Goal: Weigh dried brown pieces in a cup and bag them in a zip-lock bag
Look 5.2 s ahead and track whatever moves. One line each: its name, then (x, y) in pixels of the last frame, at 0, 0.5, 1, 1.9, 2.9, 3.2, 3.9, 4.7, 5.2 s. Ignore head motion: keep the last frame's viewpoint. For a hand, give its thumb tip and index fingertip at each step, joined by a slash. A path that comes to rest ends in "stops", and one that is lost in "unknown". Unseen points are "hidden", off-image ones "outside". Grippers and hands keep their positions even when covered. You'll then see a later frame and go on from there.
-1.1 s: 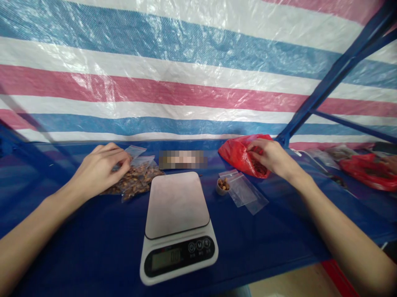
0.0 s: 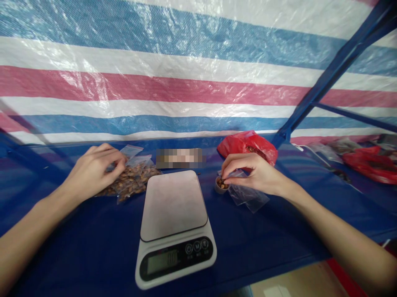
small clear plastic cup: (221, 185) (221, 185) (221, 185) (221, 185) (221, 185) (224, 189) (180, 188) (178, 192) (178, 192)
right hand: (224, 183)/(224, 182) (225, 179)/(220, 180) (225, 179)/(221, 179) (225, 247)/(214, 229) (232, 219)/(212, 210) (225, 193)/(225, 158) (177, 199)/(167, 158) (222, 145)/(241, 160) (230, 174)/(233, 166)

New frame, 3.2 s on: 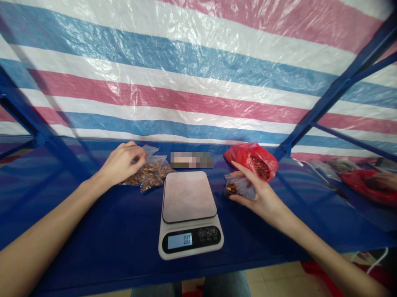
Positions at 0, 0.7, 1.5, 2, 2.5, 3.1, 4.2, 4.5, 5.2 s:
small clear plastic cup: (231, 190) (195, 183) (192, 187) stops
right hand: (231, 193)/(233, 163) (193, 192)/(188, 157) (232, 151)/(247, 166) (236, 178)/(238, 171) (239, 157)/(242, 158) (255, 159)/(243, 156) unknown

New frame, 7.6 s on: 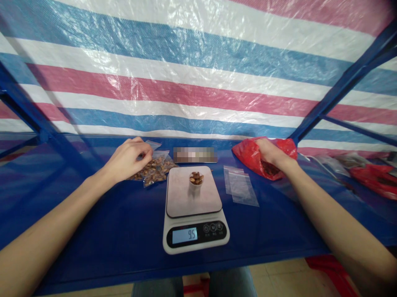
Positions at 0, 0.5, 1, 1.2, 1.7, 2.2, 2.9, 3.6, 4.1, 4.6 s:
dried brown piece: hidden (261, 146) (198, 171) (196, 172) (193, 177) hidden hidden hidden hidden hidden
right hand: (262, 151)/(253, 153) (265, 147)/(263, 147) (203, 172)/(199, 177) (201, 174)/(197, 180) (198, 178)/(194, 184) (209, 173)/(204, 172) (261, 146)/(257, 148) (260, 151)/(250, 150) (259, 150)/(254, 148) (259, 147)/(253, 148)

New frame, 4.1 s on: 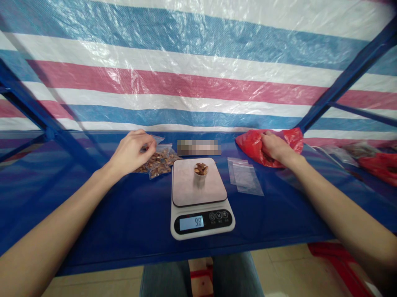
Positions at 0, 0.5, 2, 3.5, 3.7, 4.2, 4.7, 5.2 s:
right hand: (263, 141)/(258, 140) (263, 138)/(257, 140) (195, 171)/(199, 173) (219, 146)/(216, 149) (219, 148)/(213, 149) (211, 159)/(203, 158) (207, 158)/(205, 160) (204, 162)/(201, 164)

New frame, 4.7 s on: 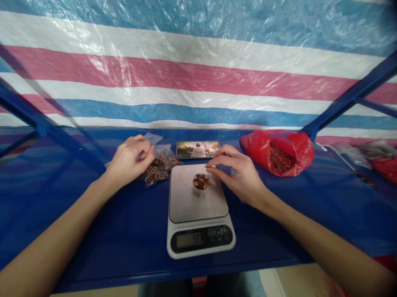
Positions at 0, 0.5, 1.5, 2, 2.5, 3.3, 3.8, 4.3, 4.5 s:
dried brown piece: hidden hidden hidden hidden hidden hidden (271, 140) (225, 169) (193, 183)
right hand: (208, 168)/(206, 171) (204, 176)/(201, 179) (268, 150)/(264, 151) (267, 146)/(256, 140) (272, 146)/(260, 144) (270, 139)/(266, 140) (274, 141)/(274, 141) (229, 168)/(228, 169) (196, 180)/(192, 185)

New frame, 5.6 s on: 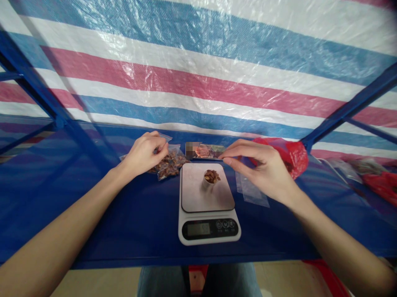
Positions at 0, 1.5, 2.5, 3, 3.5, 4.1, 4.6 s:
small clear zip-lock bag: (254, 192) (257, 184) (229, 131) (214, 114) (217, 108) (196, 126) (181, 138)
left hand: (167, 146)/(158, 155) (166, 145)/(158, 154) (220, 134)/(221, 116) (226, 108)/(210, 112) (216, 115)/(222, 119) (214, 127)/(221, 127) (187, 136)/(186, 140)
right hand: (224, 159)/(219, 163) (248, 170)/(249, 174) (233, 121)/(238, 127) (223, 95)/(223, 100) (223, 105)/(217, 109) (211, 145)/(207, 141) (244, 142)/(233, 138)

